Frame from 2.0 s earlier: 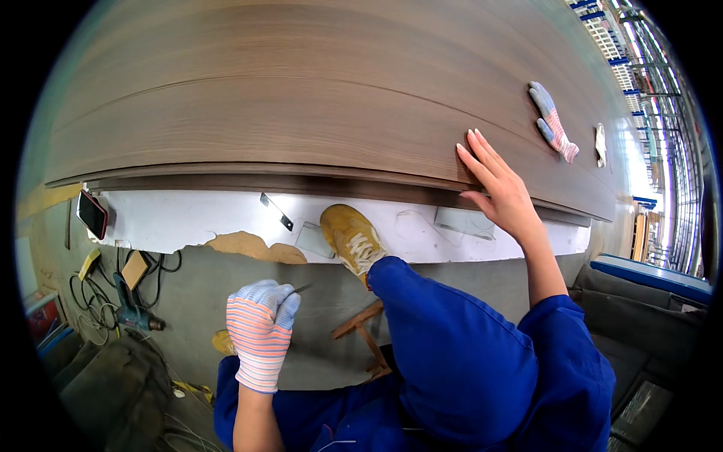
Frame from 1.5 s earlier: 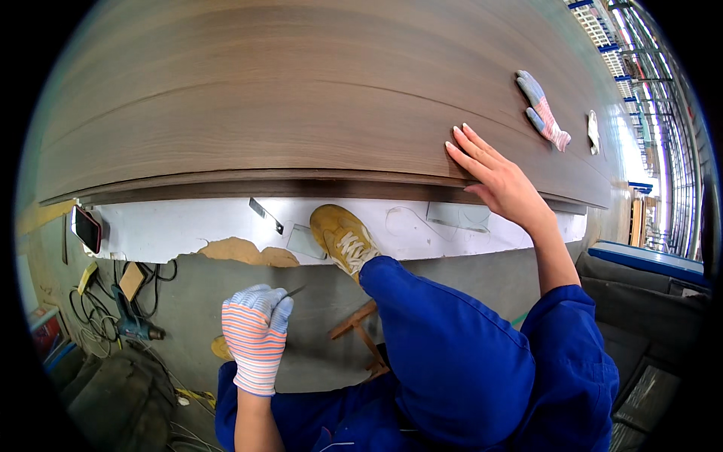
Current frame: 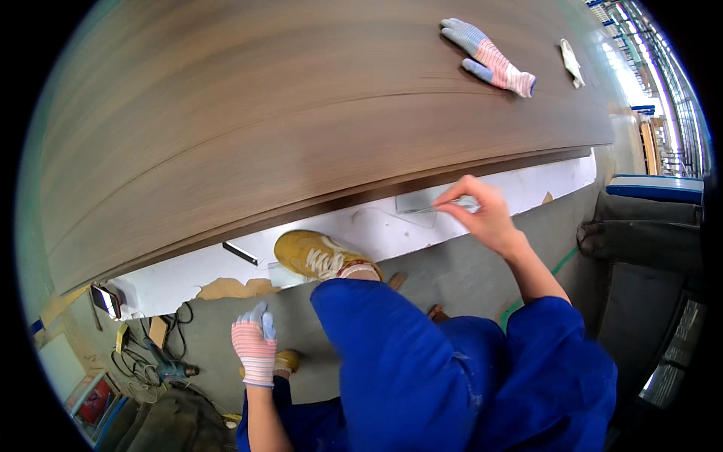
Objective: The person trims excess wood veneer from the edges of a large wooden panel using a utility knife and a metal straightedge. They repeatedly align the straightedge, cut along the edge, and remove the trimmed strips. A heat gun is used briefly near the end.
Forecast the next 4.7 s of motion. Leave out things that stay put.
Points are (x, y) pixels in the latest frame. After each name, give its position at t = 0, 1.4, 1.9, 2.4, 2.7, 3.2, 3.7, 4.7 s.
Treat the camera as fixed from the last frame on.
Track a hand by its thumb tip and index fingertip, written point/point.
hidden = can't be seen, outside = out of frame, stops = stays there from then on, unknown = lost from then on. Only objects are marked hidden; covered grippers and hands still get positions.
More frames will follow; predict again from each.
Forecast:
utility knife blade: (427, 209) (455, 172) (428, 178) (402, 184) (388, 188) (359, 194) (326, 202) (275, 213)
left hand: (266, 315)/(262, 306) (277, 314)/(272, 305) (279, 333)/(270, 306) (279, 330)/(270, 307) (280, 331)/(269, 313) (280, 319)/(271, 306) (285, 327)/(273, 309) (303, 338)/(289, 323)
right hand: (441, 205)/(443, 200) (468, 169)/(478, 169) (444, 175)/(455, 173) (416, 179)/(431, 179) (403, 183)/(417, 182) (372, 192)/(384, 193) (341, 197)/(353, 198) (288, 204)/(296, 205)

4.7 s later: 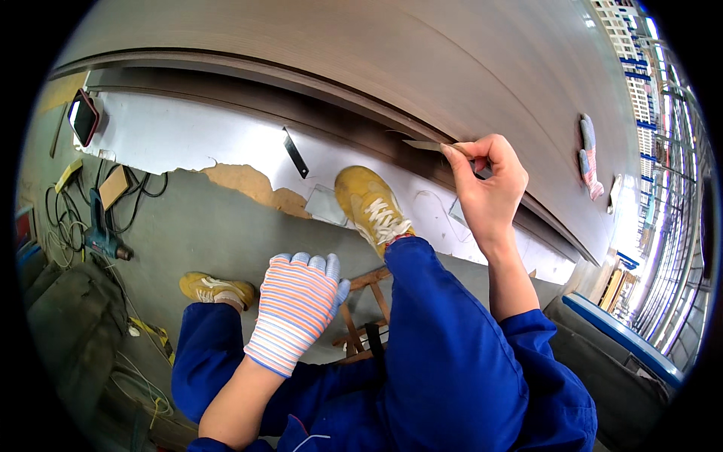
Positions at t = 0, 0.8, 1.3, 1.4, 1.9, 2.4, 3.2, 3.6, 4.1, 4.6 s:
utility knife blade: (429, 146) (379, 118) (340, 99) (332, 95) (288, 80) (242, 66) (168, 53) (151, 50) (125, 48) (107, 49)
left hand: (338, 286)/(327, 261) (348, 291)/(330, 276) (347, 281)/(328, 275) (352, 276)/(332, 271) (345, 269)/(334, 259) (337, 256)/(332, 242) (324, 245)/(314, 224) (333, 242)/(323, 221) (338, 219)/(328, 206) (321, 211)/(313, 198)
right hand: (449, 149)/(466, 157) (402, 117)/(420, 123) (361, 90)/(377, 95) (354, 86)/(369, 90) (304, 62)/(321, 63) (250, 45)/(268, 45) (165, 34)/(184, 22) (142, 34)/(160, 18) (118, 34)/(131, 18) (97, 38)/(108, 23)

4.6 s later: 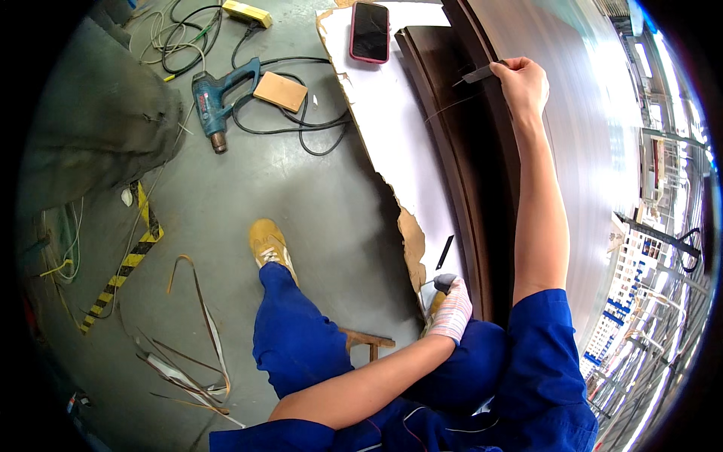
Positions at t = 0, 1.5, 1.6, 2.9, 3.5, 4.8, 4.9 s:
utility knife blade: (480, 73) outside outside hidden (576, 401) (557, 352) (541, 351)
left hand: (446, 299)/(443, 287) (435, 272)/(434, 260) (435, 271)/(433, 259) (433, 314)/(413, 305) (455, 397)/(481, 258) (438, 250)/(439, 222) (485, 324)/(492, 276)
right hand: (495, 66)/(503, 67) outside outside unknown

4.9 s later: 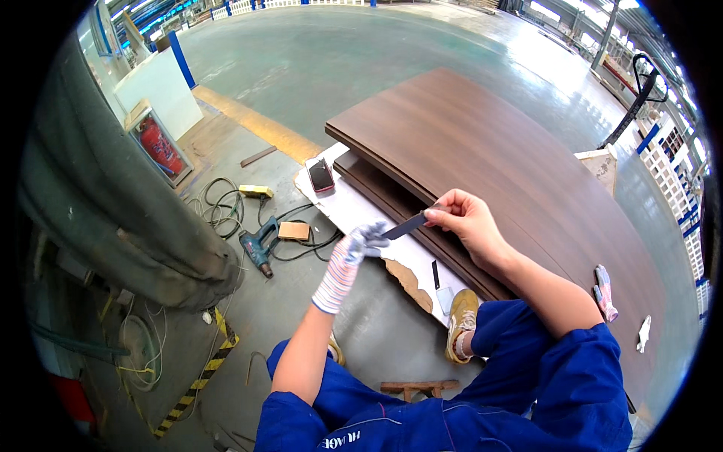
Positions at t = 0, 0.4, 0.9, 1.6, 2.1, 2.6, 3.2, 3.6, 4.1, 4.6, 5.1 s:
utility knife blade: (407, 226) (399, 236) (409, 246) (393, 234) (400, 246) (401, 248) (402, 247) (403, 233) (373, 214) (376, 219) (386, 216)
left hand: (362, 232)/(377, 224) (389, 245)/(390, 244) (397, 250)/(395, 255) (381, 240)/(381, 243) (398, 251)/(393, 253) (401, 252)/(396, 253) (401, 251)/(395, 253) (388, 241)/(384, 246) (354, 224)/(356, 226) (361, 227)/(361, 232) (370, 225)/(371, 228)
right hand: (428, 212)/(434, 210) (411, 232)/(416, 223) (416, 224)/(420, 227) (420, 231)/(416, 218) (414, 238)/(415, 238) (413, 241)/(418, 243) (413, 237)/(414, 235) (475, 170)/(471, 185) (525, 268)/(534, 244) (529, 291)/(547, 271) (488, 250)/(508, 231)

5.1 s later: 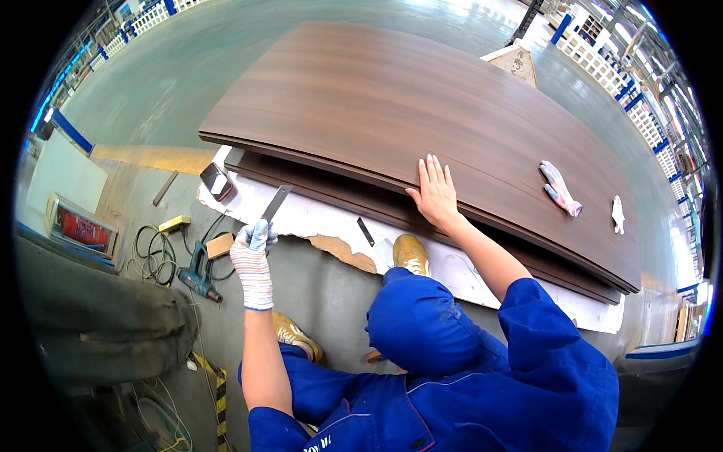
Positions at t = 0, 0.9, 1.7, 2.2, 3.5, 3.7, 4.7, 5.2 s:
utility knife blade: (275, 205) (286, 202) (359, 201) (376, 231) (428, 202) (434, 206) (412, 198) (417, 200)
left hand: (261, 222)/(266, 223) (269, 217)/(275, 220) (340, 220)/(348, 223) (364, 245)/(362, 237) (359, 245)/(353, 240) (360, 250)/(352, 247) (364, 255)/(355, 255) (364, 259)/(356, 252)
right hand: (408, 189)/(423, 160) (398, 180)/(409, 157) (363, 197)/(363, 201) (390, 216)/(390, 216) (441, 197)/(449, 198) (448, 200)/(455, 201) (424, 194)/(433, 195) (429, 193)/(436, 194)

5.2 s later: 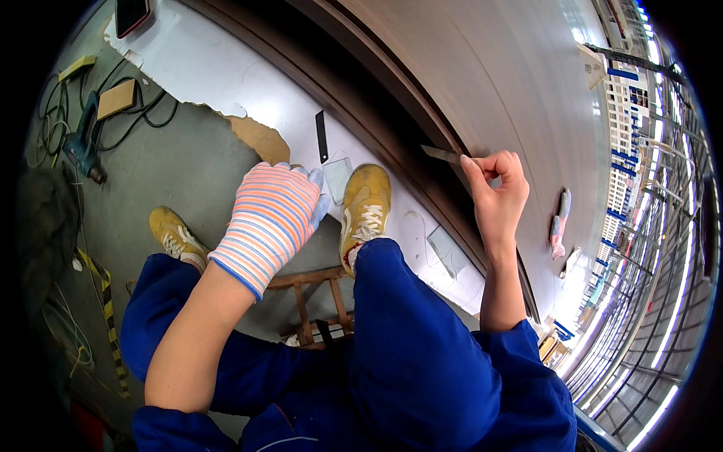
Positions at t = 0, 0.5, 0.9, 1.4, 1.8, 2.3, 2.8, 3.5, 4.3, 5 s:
utility knife blade: (443, 155) (430, 136) (428, 134) (417, 118) (399, 98) (419, 121) (411, 109) (400, 93) (379, 70) (370, 59)
left hand: (313, 200)/(303, 177) (313, 202)/(302, 179) (313, 201)/(300, 181) (314, 205)/(292, 201) (316, 210)/(295, 204) (308, 225)/(297, 209) (307, 225)/(298, 206) (309, 223)/(304, 209) (319, 208)/(314, 198) (325, 214)/(320, 202)
right hand: (467, 160)/(478, 172) (454, 139)/(468, 151) (453, 140)/(467, 152) (443, 119)/(459, 131) (424, 97)/(441, 108) (442, 121)/(458, 132) (436, 111)/(452, 122) (423, 90)/(440, 103) (407, 61)/(425, 81) (394, 47)/(412, 66)

